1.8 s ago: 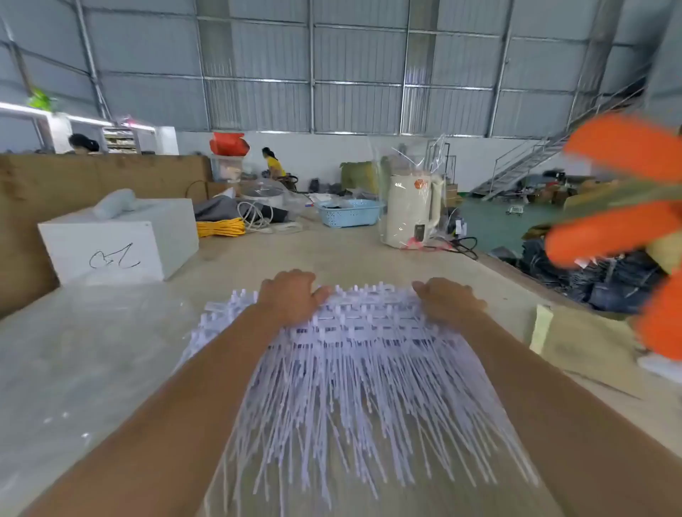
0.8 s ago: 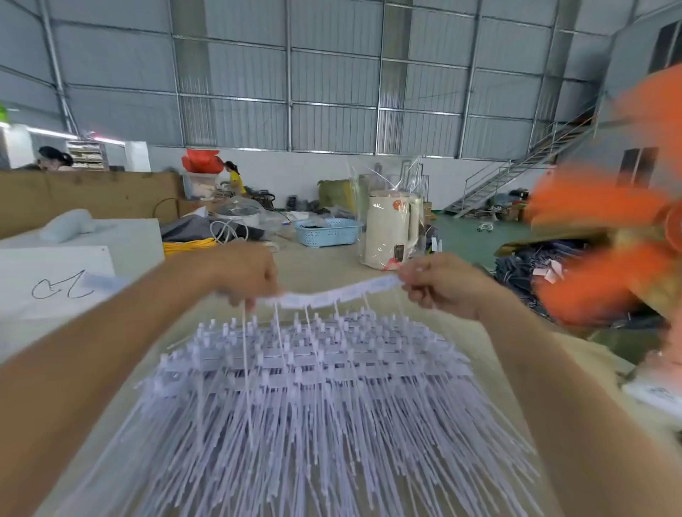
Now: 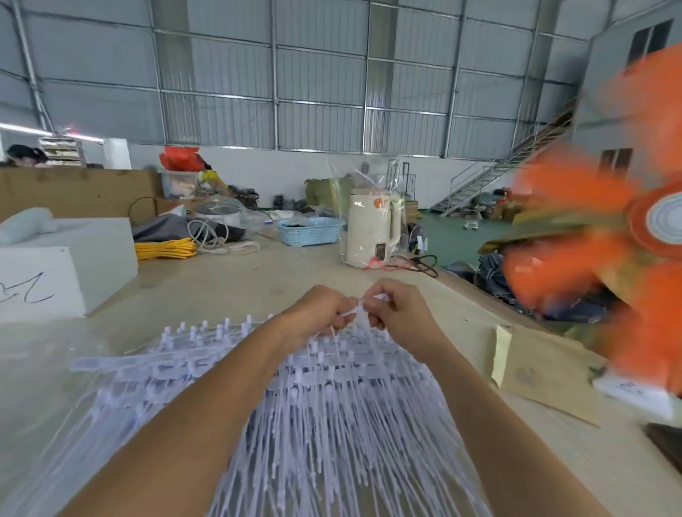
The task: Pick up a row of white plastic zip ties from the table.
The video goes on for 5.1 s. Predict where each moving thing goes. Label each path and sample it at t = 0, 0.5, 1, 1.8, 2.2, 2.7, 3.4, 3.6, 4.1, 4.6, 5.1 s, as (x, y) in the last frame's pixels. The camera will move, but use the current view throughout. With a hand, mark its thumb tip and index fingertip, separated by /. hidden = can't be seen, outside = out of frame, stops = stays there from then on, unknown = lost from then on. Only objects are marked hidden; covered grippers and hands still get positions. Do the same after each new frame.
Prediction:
row of white plastic zip ties: (229, 357) (195, 368) (191, 362) (201, 362) (192, 366) (182, 366) (261, 363) (259, 365) (260, 362) stops
left hand: (357, 303)/(349, 316) (337, 331)/(356, 308) (346, 324)/(331, 319) (344, 305)/(339, 325) (336, 310)/(326, 323) (311, 334)/(334, 326) (326, 328)/(310, 334) (318, 318)/(307, 336) (321, 318)/(308, 334) (320, 316)/(308, 333) (321, 311)/(308, 334)
right hand: (366, 300)/(365, 307) (371, 275)/(370, 274) (345, 303)/(344, 302) (347, 310)/(349, 314) (363, 295)/(363, 301) (349, 290)/(351, 292) (329, 304)/(329, 310) (328, 304)/(330, 305) (329, 306)/(328, 309) (328, 311)/(327, 313) (329, 313)/(332, 315)

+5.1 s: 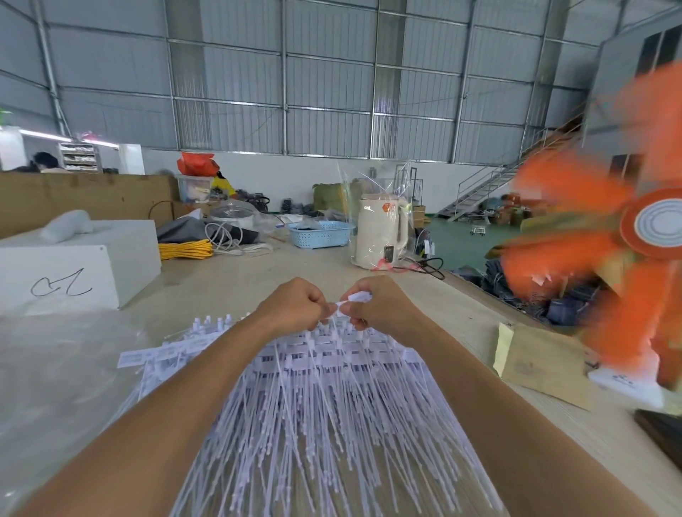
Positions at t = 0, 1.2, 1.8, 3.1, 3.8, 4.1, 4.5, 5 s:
row of white plastic zip ties: (282, 343) (284, 337) (233, 299) (308, 321) (308, 322) (310, 323) (305, 314) (320, 285)
left hand: (337, 303)/(326, 322) (333, 298)/(323, 311) (326, 280)/(315, 289) (343, 294)/(353, 281) (334, 289)/(353, 287) (333, 289)/(344, 291) (317, 285)/(321, 296) (338, 258)/(331, 278)
right hand: (344, 305)/(347, 307) (349, 291)/(347, 290) (371, 244)/(373, 243) (349, 287)/(353, 289) (345, 282)/(349, 282) (346, 284)/(348, 287) (345, 284)/(347, 284) (355, 273)/(354, 266)

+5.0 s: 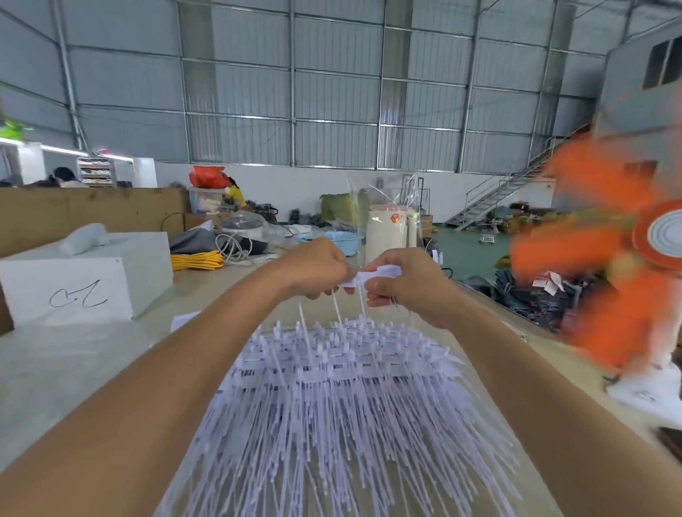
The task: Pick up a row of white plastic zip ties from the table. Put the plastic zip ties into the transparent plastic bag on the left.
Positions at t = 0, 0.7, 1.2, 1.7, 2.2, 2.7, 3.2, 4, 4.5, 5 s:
row of white plastic zip ties: (332, 298) (338, 312) (341, 346) (339, 355) (349, 353) (419, 305) (417, 277) outside (32, 382) (84, 389)
transparent plastic bag: (64, 389) (64, 389) (64, 389) (64, 389) (64, 389) (64, 389) (64, 389) (64, 389) outside outside
left hand: (350, 271)/(343, 291) (339, 296)/(338, 315) (332, 334)/(342, 330) (350, 327)/(341, 339) (346, 323)/(350, 333) (322, 314)/(335, 326) (373, 304)/(370, 317) outside (78, 395)/(67, 400) (84, 393)/(70, 405)
right hand: (367, 286)/(366, 279) (410, 272)/(406, 271) (354, 310)/(355, 309) (362, 315)/(363, 308) (365, 323)/(366, 319) (417, 289)/(415, 288) (398, 220)/(405, 215) (39, 288)/(46, 306) (133, 379)/(141, 363) (158, 371)/(151, 373)

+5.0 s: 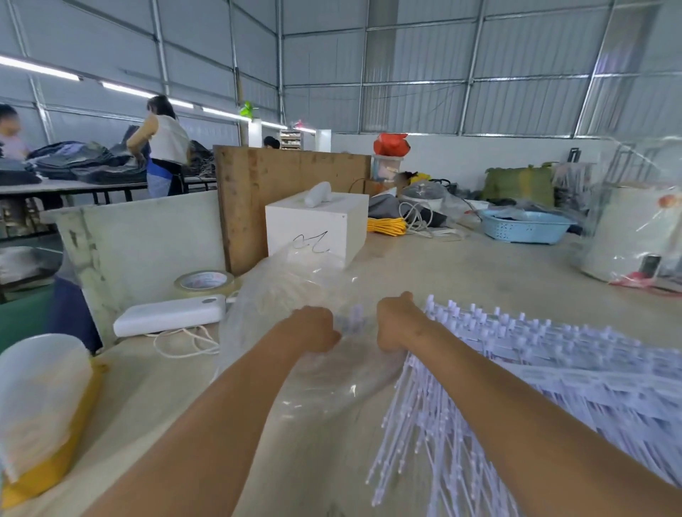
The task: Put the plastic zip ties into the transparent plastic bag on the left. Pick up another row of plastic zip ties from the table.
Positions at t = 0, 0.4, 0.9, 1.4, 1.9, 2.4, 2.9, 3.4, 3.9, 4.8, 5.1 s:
row of white plastic zip ties: (346, 325) (337, 327) (336, 334) (336, 343) stops
row of white plastic zip ties: (575, 400) (575, 400) (575, 400) (624, 391) (648, 396) outside outside (671, 382) (644, 375) (653, 392) (633, 386)
transparent plastic bag: (304, 330) (312, 333) (383, 368) stops
left hand: (333, 325)/(321, 332) (346, 366)/(332, 325) (558, 334)/(529, 248) (657, 386)/(596, 365) (676, 374)/(666, 380) outside outside outside (670, 338)/outside (633, 338)/(665, 350) (622, 348)/(624, 361)
right hand: (390, 326)/(390, 326) (372, 344)/(384, 314) (594, 281)/(598, 266) (667, 403)/(651, 383) outside outside outside outside outside (674, 344)/(681, 353) outside/(681, 337)

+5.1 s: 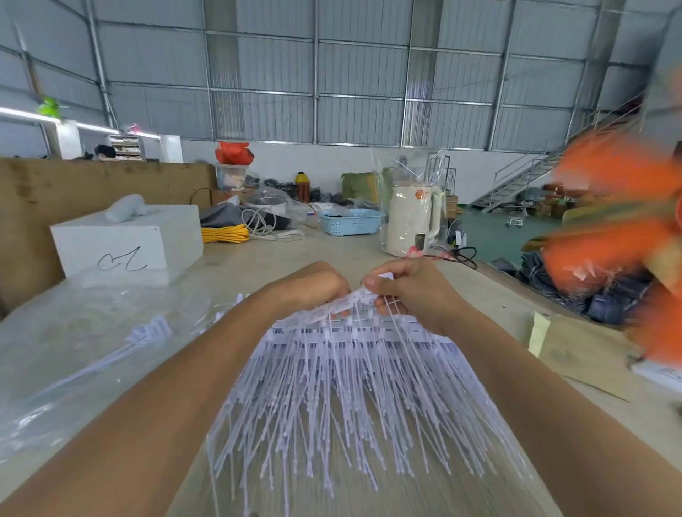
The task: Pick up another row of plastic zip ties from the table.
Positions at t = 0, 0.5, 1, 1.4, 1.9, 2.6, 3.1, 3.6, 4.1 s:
row of white plastic zip ties: (341, 323) (344, 322) (332, 303) (328, 311) (333, 321) (358, 301) (358, 316) (358, 309) (373, 286)
left hand: (341, 299)/(346, 308) (355, 298)/(353, 307) (349, 286)/(343, 295) (320, 295)/(346, 298) (323, 292)/(332, 288) (348, 272)/(346, 275) (360, 284)/(352, 299) (354, 284)/(350, 294) (349, 284)/(336, 290)
right hand: (364, 282)/(362, 283) (372, 285)/(368, 289) (387, 275)/(387, 278) (393, 253)/(392, 260) (340, 283)/(346, 289) (368, 268)/(366, 270) (362, 284)/(367, 287) (363, 279)/(369, 280) (378, 269)/(382, 270)

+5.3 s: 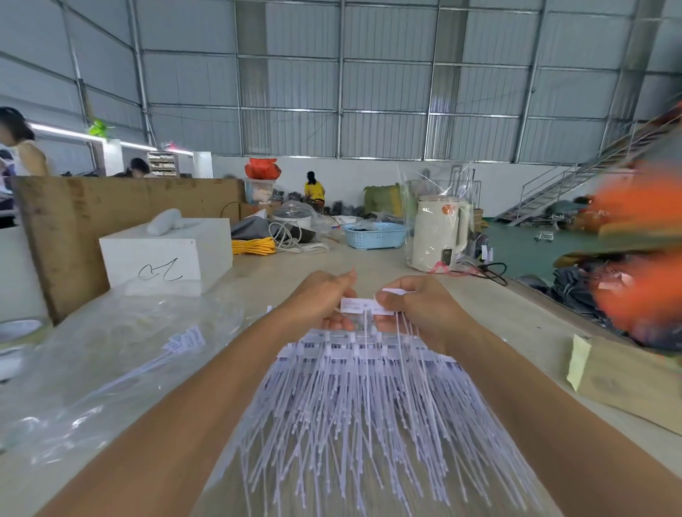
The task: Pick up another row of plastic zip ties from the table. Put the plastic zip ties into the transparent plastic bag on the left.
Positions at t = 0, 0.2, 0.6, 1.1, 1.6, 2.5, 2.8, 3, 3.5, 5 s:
row of white plastic zip ties: (389, 336) (390, 337) (388, 334) (385, 333) (366, 325) (407, 298) (375, 315) (368, 317) (366, 311) (161, 334)
transparent plastic bag: (128, 368) (128, 368) (128, 368) (128, 368) (128, 368) (128, 368) (128, 368) (128, 368) (128, 368) (95, 365)
left hand: (356, 268)/(358, 297) (367, 294)/(361, 306) (360, 293)/(360, 297) (365, 294)/(367, 297) (358, 301)/(364, 302) (349, 282)/(361, 272) (338, 277)/(352, 269) (327, 260)/(336, 253) (359, 279)/(345, 274) (142, 335)/(149, 340)
right hand: (375, 296)/(378, 297) (373, 295)/(375, 295) (374, 298)/(376, 295) (372, 304)/(376, 298) (374, 302)/(378, 295) (383, 256)/(383, 255) (353, 278)/(350, 280) (340, 280)/(340, 274) (354, 273)/(356, 268) (154, 356)/(160, 381)

